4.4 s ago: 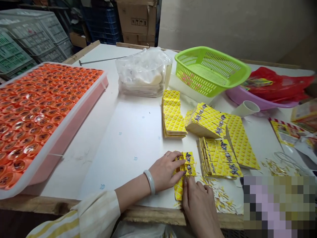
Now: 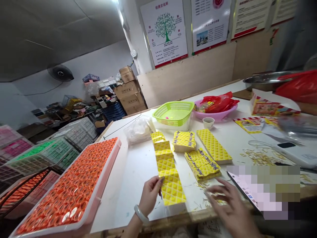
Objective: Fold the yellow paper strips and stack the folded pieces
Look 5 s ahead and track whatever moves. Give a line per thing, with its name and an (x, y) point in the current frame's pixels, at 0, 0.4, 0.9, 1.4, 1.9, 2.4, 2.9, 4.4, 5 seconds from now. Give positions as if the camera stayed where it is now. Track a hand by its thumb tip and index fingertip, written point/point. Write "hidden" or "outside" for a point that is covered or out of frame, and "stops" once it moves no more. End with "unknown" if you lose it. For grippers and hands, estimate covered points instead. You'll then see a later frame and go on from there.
yellow patterned paper strip: (168, 175) (169, 185) (174, 191) (173, 190) (175, 202) (175, 200) (171, 202) (155, 176) (155, 176)
yellow slotted paper with purple print and white back: (202, 163) (202, 163) (202, 163) (202, 163) (202, 163) (202, 163) (202, 163) (188, 168) (177, 182)
left hand: (164, 179)/(165, 185) (168, 190)/(174, 195) (170, 192)/(174, 184) (171, 193)/(176, 188) (169, 186)/(172, 189) (168, 181)/(172, 185) (172, 184)/(177, 183) (168, 173)/(156, 160) (170, 179)/(166, 165)

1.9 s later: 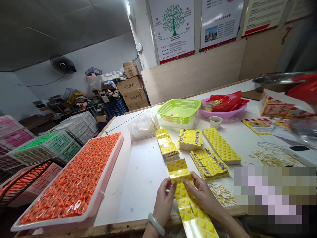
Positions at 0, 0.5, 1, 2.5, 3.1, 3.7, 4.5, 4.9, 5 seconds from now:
yellow patterned paper strip: (189, 202) (191, 199) (189, 202) (175, 174) (175, 174) (175, 174) (175, 174) (164, 182) (166, 183)
yellow slotted paper with purple print and white back: (209, 163) (209, 163) (209, 163) (196, 166) (186, 180) (184, 178) (209, 187) (198, 182) (196, 176)
left hand: (177, 184)/(179, 186) (175, 178)/(179, 183) (180, 182)/(185, 181) (176, 170)/(163, 157) (179, 177)/(174, 162) (177, 182)/(175, 169) (180, 177)/(176, 166) (179, 173)/(175, 169) (180, 170)/(178, 171)
right hand: (185, 180)/(181, 174) (183, 181)/(182, 178) (184, 178)/(175, 181) (208, 162)/(206, 164) (194, 172)/(192, 158) (189, 180)/(184, 165) (205, 180)/(208, 187) (192, 173)/(198, 181) (191, 169)/(197, 176)

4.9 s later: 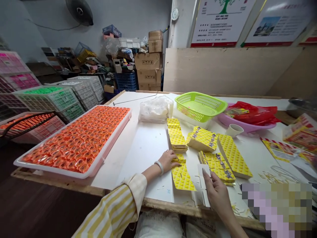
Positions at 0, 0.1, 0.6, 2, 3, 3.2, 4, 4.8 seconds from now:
yellow patterned paper strip: (182, 175) (183, 177) (177, 178) (172, 178) (171, 179) (169, 179) (171, 173) (177, 162)
yellow slotted paper with purple print and white back: (205, 182) (203, 176) (193, 167) (188, 165) (188, 167) (188, 169) (191, 179) (188, 171)
left hand: (181, 167)/(178, 161) (183, 164)/(180, 164) (187, 166)/(185, 167) (188, 174)/(188, 173) (188, 174)/(188, 175) (186, 175)/(185, 161) (187, 181)/(188, 157) (182, 176)/(185, 177)
right hand: (203, 173)/(205, 182) (201, 168)/(204, 177) (190, 161)/(193, 165) (187, 163)/(189, 165) (189, 167)/(190, 167) (188, 166)/(189, 165) (189, 179)/(197, 179) (188, 184)/(187, 185)

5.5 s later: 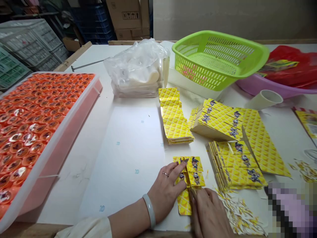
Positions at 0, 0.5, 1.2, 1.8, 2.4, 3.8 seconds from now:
yellow patterned paper strip: (185, 195) (185, 195) (184, 196) (186, 194) (186, 193) (196, 205)
yellow slotted paper with purple print and white back: (192, 176) (193, 180) (191, 176) (192, 184) (188, 182) (199, 193)
left hand: (182, 185)/(184, 186) (184, 189)/(184, 188) (183, 187)/(186, 186) (180, 187)/(184, 187) (178, 187)/(188, 181) (200, 220)/(190, 180)
right hand: (194, 202)/(190, 201) (192, 195)/(200, 186) (194, 180)/(192, 186) (205, 202)/(206, 185) (200, 194)/(191, 183) (216, 215)/(208, 213)

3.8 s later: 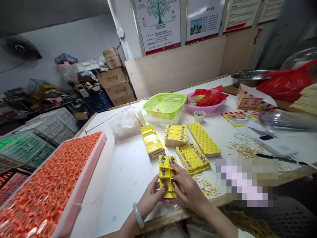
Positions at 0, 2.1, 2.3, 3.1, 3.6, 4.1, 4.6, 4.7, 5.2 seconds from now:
yellow patterned paper strip: (152, 140) (157, 167) (169, 191) (157, 175) (157, 175) (157, 175) (157, 175) (157, 175) (165, 191)
yellow slotted paper with purple print and white back: (193, 157) (193, 157) (193, 157) (180, 168) (172, 191) (181, 188) (199, 191) (198, 183) (179, 181)
left hand: (168, 186)/(166, 173) (161, 173)/(158, 180) (165, 193)/(160, 207) (156, 189)/(141, 168) (162, 188)/(154, 170) (167, 188)/(166, 174) (172, 182)/(180, 188) (172, 178)/(164, 170) (159, 168)/(153, 168)

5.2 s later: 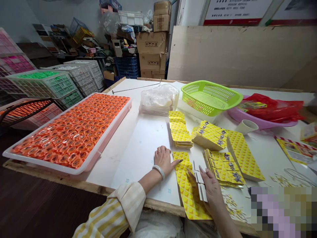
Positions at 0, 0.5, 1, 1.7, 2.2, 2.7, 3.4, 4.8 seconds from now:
yellow patterned paper strip: (188, 186) (189, 187) (190, 191) (191, 194) (191, 191) (188, 195) (189, 199) (198, 179)
yellow slotted paper with purple print and white back: (200, 182) (196, 181) (195, 183) (203, 192) (201, 192) (200, 190) (197, 191) (208, 204)
left hand: (181, 159)/(172, 155) (180, 159)/(183, 163) (182, 164)/(182, 165) (181, 164)/(180, 165) (186, 166)/(183, 162) (184, 171)/(188, 166) (181, 169)/(184, 171) (194, 172)/(197, 176)
right hand: (199, 171)/(200, 170) (195, 169)/(196, 172) (195, 170)/(196, 173) (204, 180)/(205, 179) (203, 179)/(202, 180) (201, 178)/(200, 180) (198, 178)/(198, 181) (209, 188)/(208, 186)

